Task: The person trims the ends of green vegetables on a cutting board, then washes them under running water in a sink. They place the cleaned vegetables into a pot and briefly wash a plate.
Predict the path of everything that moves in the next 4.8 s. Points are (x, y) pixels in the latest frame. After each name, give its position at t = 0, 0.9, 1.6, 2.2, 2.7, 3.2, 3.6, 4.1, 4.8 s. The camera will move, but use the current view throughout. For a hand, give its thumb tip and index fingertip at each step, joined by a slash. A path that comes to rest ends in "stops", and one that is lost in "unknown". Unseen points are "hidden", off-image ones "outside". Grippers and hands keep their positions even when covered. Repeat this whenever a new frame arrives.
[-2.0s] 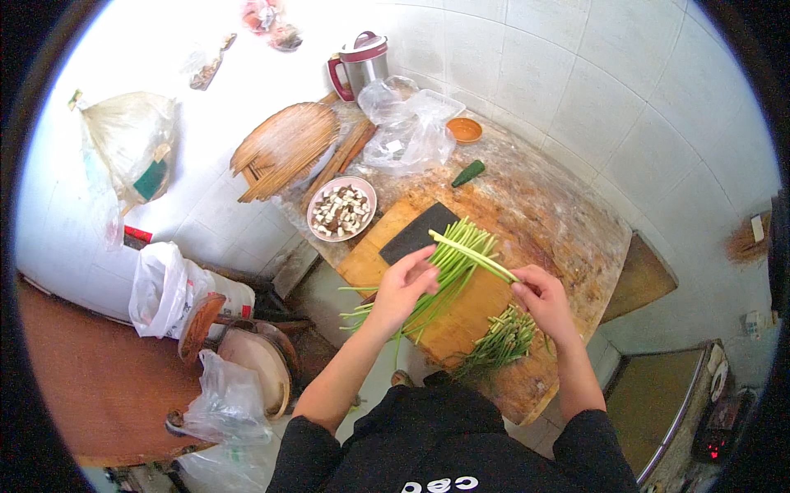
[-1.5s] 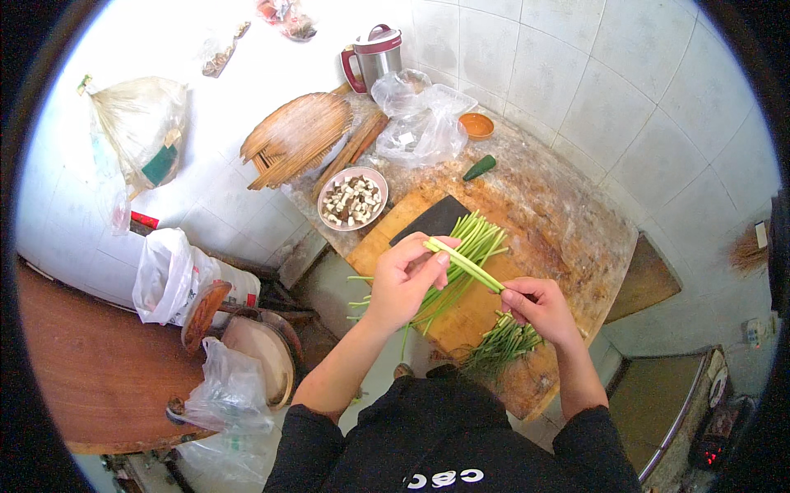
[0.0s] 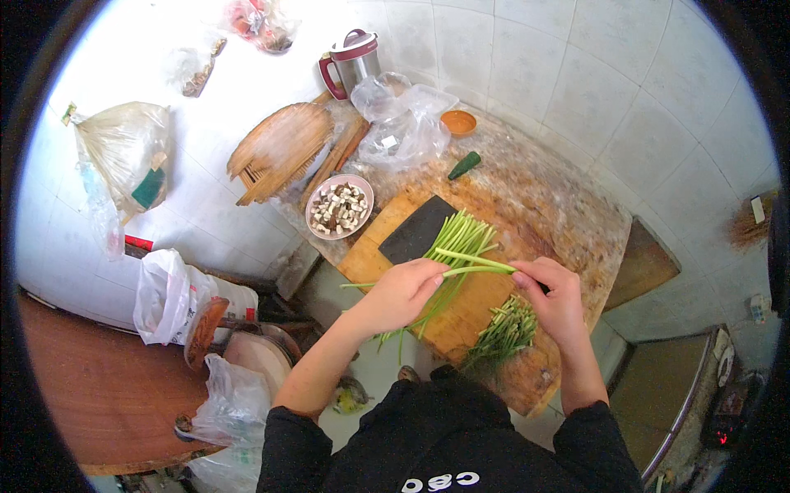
pair of green garlic scapes: (496, 265) (537, 230) (510, 246) (503, 232) (510, 224) (499, 207) (501, 212) (492, 221) (515, 218)
left hand: (436, 275)/(444, 273) (455, 300)/(461, 295) (476, 318)/(487, 304) (462, 298)/(478, 294) (444, 308)/(453, 307) (432, 294)/(455, 292) (428, 305)/(444, 308) (417, 317)/(423, 320) (518, 326)/(537, 306)
right hand: (519, 276)/(519, 265) (542, 243)/(530, 228) (547, 189)/(535, 176) (557, 176)/(549, 166) (574, 170)/(573, 165) (548, 164)/(547, 158) (537, 166)/(540, 160) (502, 196)/(500, 181) (528, 189)/(525, 178)

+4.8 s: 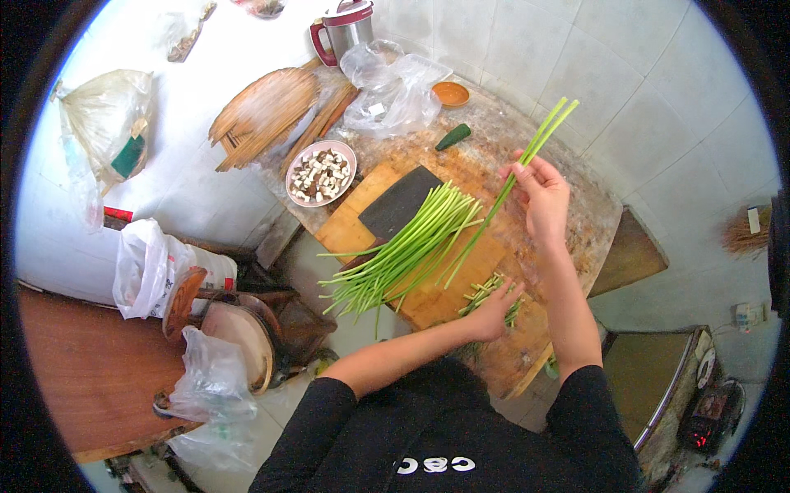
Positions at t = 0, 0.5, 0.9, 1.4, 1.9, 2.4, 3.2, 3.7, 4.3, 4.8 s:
bunch of green garlic scapes: (407, 249) (407, 249) (407, 249) (407, 249) (407, 249) (407, 249) (416, 235) (418, 243) (431, 247) (425, 249)
pair of green garlic scapes: (504, 195) (449, 222) (414, 232) (439, 215) (431, 242) (445, 236) hidden hidden hidden hidden
left hand: (500, 307)/(521, 288) (420, 212)/(413, 179) (388, 207)/(384, 201) (428, 252)/(443, 252) (431, 237)/(447, 246) (377, 287)/(380, 279) (427, 242)/(405, 227) (432, 273)/(413, 249) (432, 272)/(422, 251) (432, 265)/(415, 246)
right hand: (520, 165)/(517, 154) (449, 225)/(445, 210) (433, 245)/(422, 233) (443, 210)/(434, 199) (467, 184)/(466, 181) (491, 180)/(489, 174) (452, 242)/(446, 248) (434, 242)/(427, 245) (444, 257)/(440, 255) (434, 253)/(430, 255)

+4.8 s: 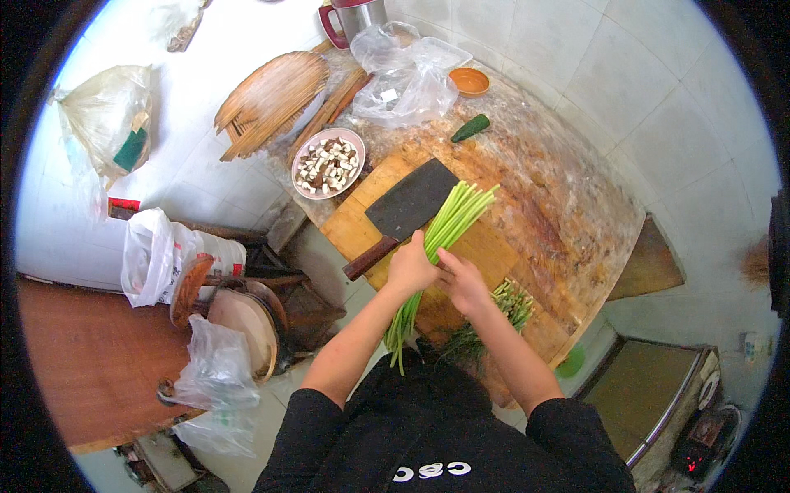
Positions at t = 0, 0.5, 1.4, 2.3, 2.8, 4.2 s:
bunch of green garlic scapes: (428, 256) (404, 249) (306, 252) (317, 218) (357, 217) outside
left hand: (439, 265)/(423, 244) (408, 264)/(396, 231) (315, 274)/(306, 248) (322, 236)/(324, 205) (361, 232)/(366, 205) (281, 481)/(254, 466)
right hand: (442, 254)/(438, 254) (401, 248)/(391, 245) (398, 312)/(412, 284) (477, 300)/(497, 285) (504, 310)/(508, 306) (426, 360)/(428, 342)

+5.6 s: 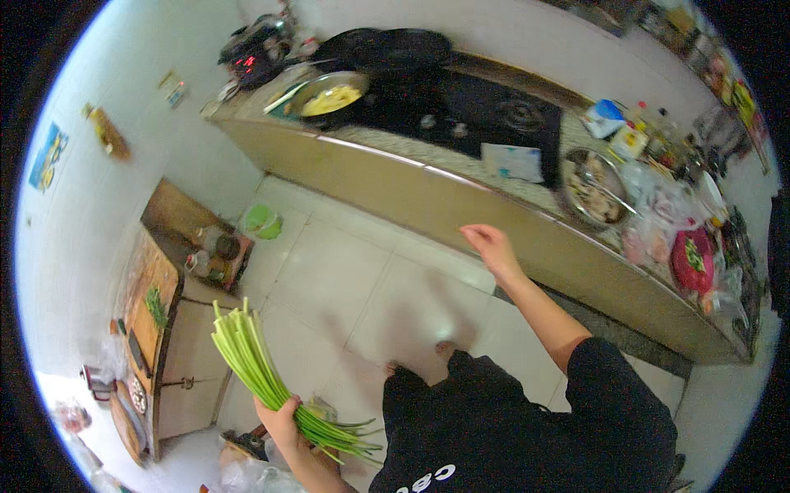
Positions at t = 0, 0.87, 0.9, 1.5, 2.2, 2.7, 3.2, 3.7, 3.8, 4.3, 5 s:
bunch of green garlic scapes: (272, 394) (629, 379) (640, 374) (742, 328) (753, 346) (753, 321) (748, 335) (737, 368) (736, 373) (729, 373) (705, 384)
beige cabinet door: hidden (695, 347) (695, 347) (695, 347) hidden hidden hidden (704, 355) (706, 358) (684, 378) (682, 386)
left hand: (294, 401)/(270, 383) (631, 395)/(626, 374) (642, 389)/(638, 368) (739, 343)/(741, 326) (750, 352)/(753, 341) (752, 330)/(751, 324) (748, 342)/(746, 338) (736, 376)/(735, 369) (734, 381)/(734, 374) (727, 382)/(727, 376) (705, 392)/(704, 382)
right hand: (467, 232)/(462, 231) (706, 353)/(702, 351) (711, 352)/(707, 351) (739, 369)/(738, 364) (760, 338)/(758, 338) (761, 319)/(757, 314) (739, 359)/(738, 363) (723, 362)/(723, 360) (723, 366)/(722, 365) (701, 412)/(695, 413) (697, 418)/(697, 413)

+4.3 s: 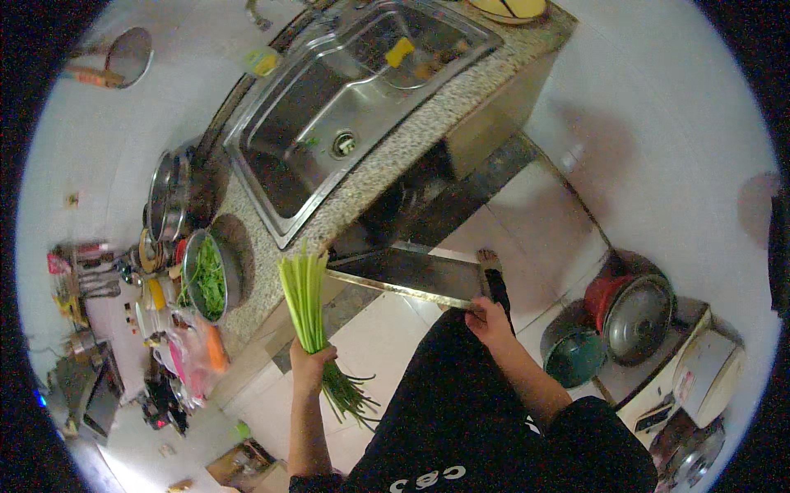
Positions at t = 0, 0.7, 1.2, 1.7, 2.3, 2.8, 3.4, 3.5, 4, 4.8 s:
bunch of green garlic scapes: (312, 339) (379, 311) (404, 290) (349, 297) (381, 384) (511, 449) (553, 491) outside outside outside
black two-handled pot: (612, 463) (612, 463) (612, 463) (612, 463) (612, 463) (612, 463) (603, 454) (603, 455) (581, 448) (502, 451)
beige cabinet door: (405, 276) (407, 293) (393, 285) (409, 219) (401, 257) stops
left hand: (331, 350)/(322, 341) (385, 329)/(374, 311) (410, 304)/(399, 284) (365, 314)/(350, 298) (388, 401)/(384, 383) (502, 460)/(506, 451) outside/(549, 488) outside/(547, 490) outside outside/(470, 484)
right hand: (477, 301)/(480, 296) (461, 332)/(458, 320) (460, 333)/(452, 307) (479, 209)/(480, 192) (574, 446)/(575, 440) (592, 477)/(591, 478) (616, 468)/(622, 466) (616, 469)/(620, 467) (600, 465)/(596, 468) (545, 487)/(552, 481)

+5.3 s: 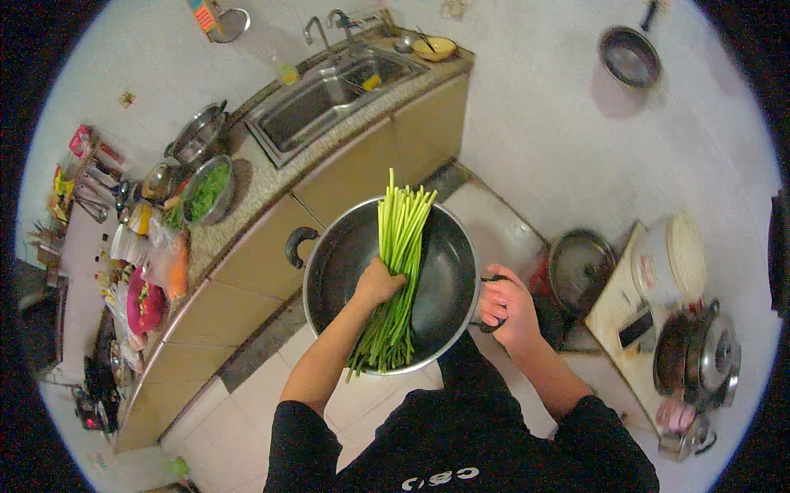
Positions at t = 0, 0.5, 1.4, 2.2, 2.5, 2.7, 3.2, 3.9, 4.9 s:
bunch of green garlic scapes: (395, 274) (333, 148) (331, 143) (332, 135) (342, 145) (343, 143) (346, 144) (354, 157) (341, 139)
black two-handled pot: (391, 285) (340, 160) (332, 152) (339, 145) stops
left hand: (400, 277)/(383, 262) (280, 204)/(279, 206) (303, 181)/(300, 180) (324, 120)/(322, 122) (342, 118)/(342, 126) (354, 116)/(354, 118) (345, 113)/(357, 121) (347, 129)/(352, 141) (348, 112)/(344, 116)
right hand: (494, 285)/(490, 270) (419, 121)/(416, 114) (365, 131)/(370, 132) (346, 94)/(344, 94) (355, 120)/(361, 130) (366, 113)/(356, 117) (354, 111)/(351, 124) (365, 134)/(359, 139) (349, 129)/(351, 127)

